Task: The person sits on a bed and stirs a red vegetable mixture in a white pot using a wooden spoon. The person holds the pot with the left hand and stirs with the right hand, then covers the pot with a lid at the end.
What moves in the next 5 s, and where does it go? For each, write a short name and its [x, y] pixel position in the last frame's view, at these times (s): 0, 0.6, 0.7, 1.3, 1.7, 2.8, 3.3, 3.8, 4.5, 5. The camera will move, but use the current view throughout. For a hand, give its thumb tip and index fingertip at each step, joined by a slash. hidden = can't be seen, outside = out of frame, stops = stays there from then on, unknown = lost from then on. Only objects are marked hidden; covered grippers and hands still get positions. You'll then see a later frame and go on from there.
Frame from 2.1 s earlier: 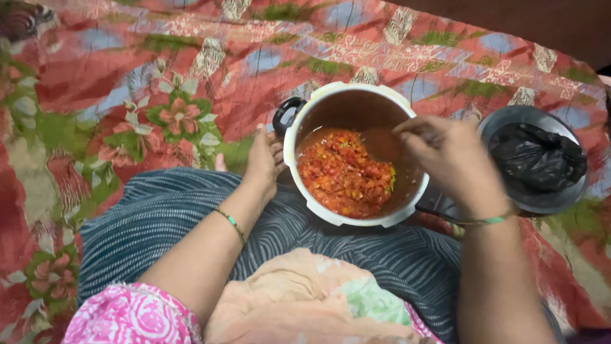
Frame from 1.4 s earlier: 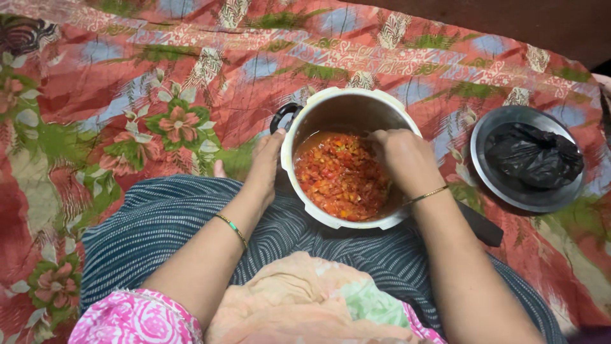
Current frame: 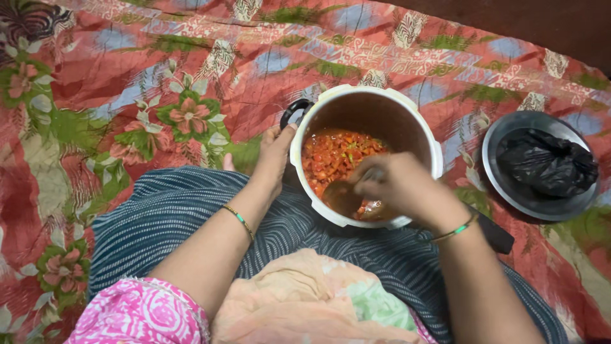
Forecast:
stirring spoon: [347, 192] [393, 142] [386, 140] [370, 166] [361, 156] [367, 165] [366, 160] [356, 162] [352, 180] [368, 161]
left hand: [292, 125]/[293, 129] [293, 127]/[294, 134] [292, 127]/[293, 132] [292, 126]/[294, 135] [290, 126]/[293, 136] [291, 127]/[298, 140] [289, 126]/[293, 141] stops
right hand: [360, 190]/[356, 181] [413, 144]/[410, 133] [402, 148]/[400, 138] [381, 149]/[379, 143] [366, 151]/[367, 144] [383, 158]/[378, 150] [380, 159]/[375, 153] [372, 164]/[368, 156] [362, 173]/[355, 168] [383, 162]/[377, 152]

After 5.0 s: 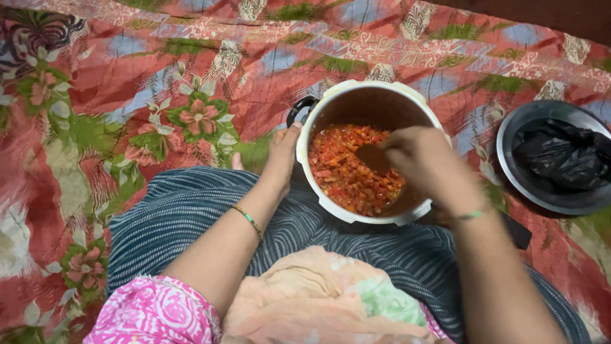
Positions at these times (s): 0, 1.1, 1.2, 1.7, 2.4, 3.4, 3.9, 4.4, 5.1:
stirring spoon: [377, 156] [373, 171] [372, 171] [365, 158] [351, 164] [356, 172] [367, 163] [376, 150] [352, 174]
right hand: [392, 156]/[386, 146] [378, 162]/[375, 158] [379, 160]/[375, 156] [377, 160]/[371, 154] [368, 167]/[362, 159] [364, 164]/[360, 158] [383, 153]/[378, 148] [394, 146]/[388, 140] [360, 169]/[357, 161]

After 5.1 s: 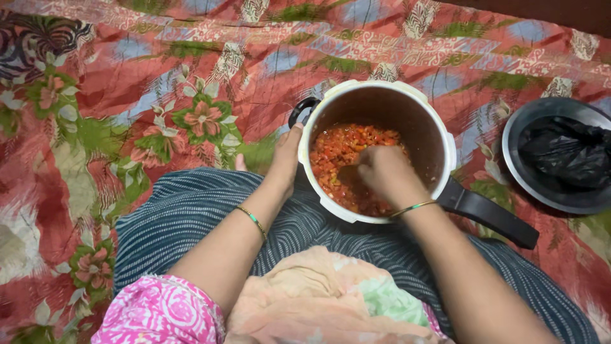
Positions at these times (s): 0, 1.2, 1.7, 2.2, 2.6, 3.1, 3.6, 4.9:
stirring spoon: [353, 174] [376, 118] [335, 147] [378, 196] [365, 169] [353, 156] [361, 150] [360, 138]
left hand: [298, 126]/[310, 137] [298, 125]/[304, 129] [309, 130]/[311, 125] stops
right hand: [361, 169]/[359, 161] [391, 132]/[387, 120] [352, 160]/[341, 146] [393, 184]/[381, 178] [382, 160]/[376, 155] [375, 151]/[366, 146] [383, 144]/[376, 139] [383, 136]/[377, 131]

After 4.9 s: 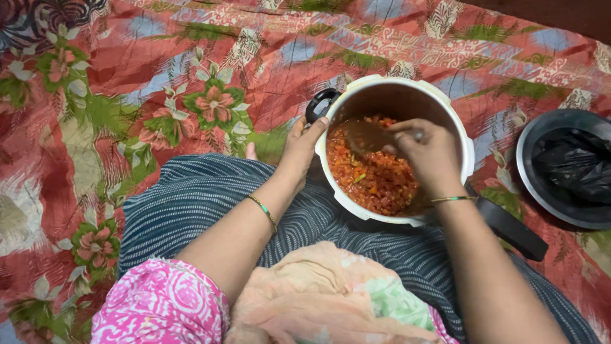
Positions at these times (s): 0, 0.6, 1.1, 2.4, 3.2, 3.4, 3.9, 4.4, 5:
stirring spoon: [374, 137] [411, 114] [372, 124] [374, 194] [414, 148] [414, 155] [411, 148] [415, 164] [406, 151]
left hand: [323, 120]/[324, 117] [321, 122]/[322, 119] [323, 123]/[325, 116] [320, 123]/[318, 117] [315, 121]/[319, 126] [314, 119]/[320, 126] [288, 115]/[284, 111] [332, 126]/[289, 84] [354, 159]/[328, 99]
right hand: [398, 136]/[392, 130] [428, 122]/[426, 112] [384, 142]/[381, 124] [390, 188]/[378, 182] [434, 148]/[429, 138] [424, 150]/[421, 141] [427, 145]/[420, 136] [435, 163]/[428, 159] [431, 157]/[427, 150]

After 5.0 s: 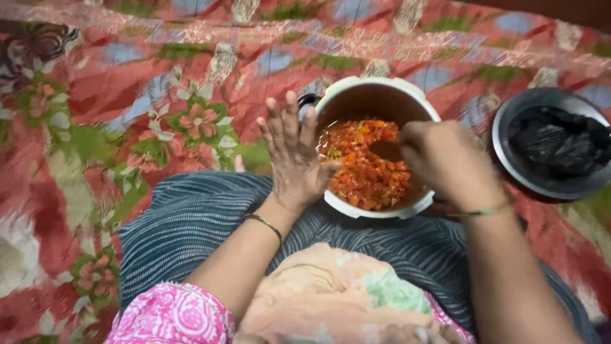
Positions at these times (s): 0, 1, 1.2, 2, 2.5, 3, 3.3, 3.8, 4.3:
stirring spoon: [390, 150] [382, 165] [371, 155] [374, 158] [378, 167] hidden hidden hidden hidden
left hand: [339, 163]/[308, 110] [355, 174]/[317, 109] [346, 155]/[321, 101] [359, 164]/[362, 124] [381, 174]/[376, 162] [398, 157]/[392, 149] [396, 151]/[390, 144] [388, 148]/[385, 140] [379, 134]/[373, 131]
right hand: [414, 154]/[409, 147] [390, 160]/[386, 155] [382, 154]/[377, 147] [383, 159]/[392, 139] [387, 170]/[385, 145] [450, 136]/[459, 115] [459, 131]/[467, 110] [458, 129]/[469, 111] [462, 126]/[472, 111]

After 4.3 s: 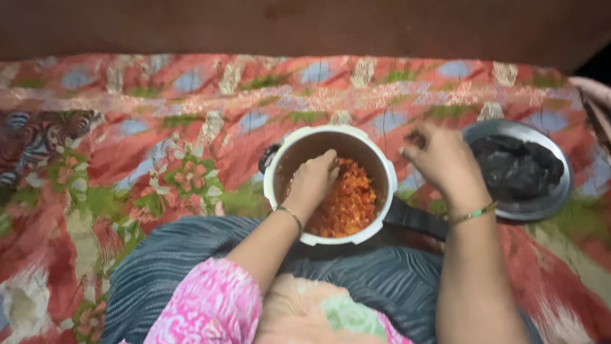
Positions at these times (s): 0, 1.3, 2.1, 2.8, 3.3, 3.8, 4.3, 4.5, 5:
stirring spoon: hidden [334, 207] [337, 199] [339, 192] [328, 171] [328, 171] [330, 175] [330, 178] [334, 180]
left hand: [339, 164]/[334, 162] [336, 191]/[331, 181] [352, 191]/[347, 183] [326, 193]/[325, 191] [314, 175]/[316, 173] [317, 181]/[319, 178] [321, 189]/[325, 183] [323, 195]/[325, 188] [325, 199]/[327, 183]
right hand: [403, 148]/[412, 134] [402, 144]/[411, 131] [399, 148]/[409, 135] [378, 166]/[392, 162] [377, 169]/[390, 163] stops

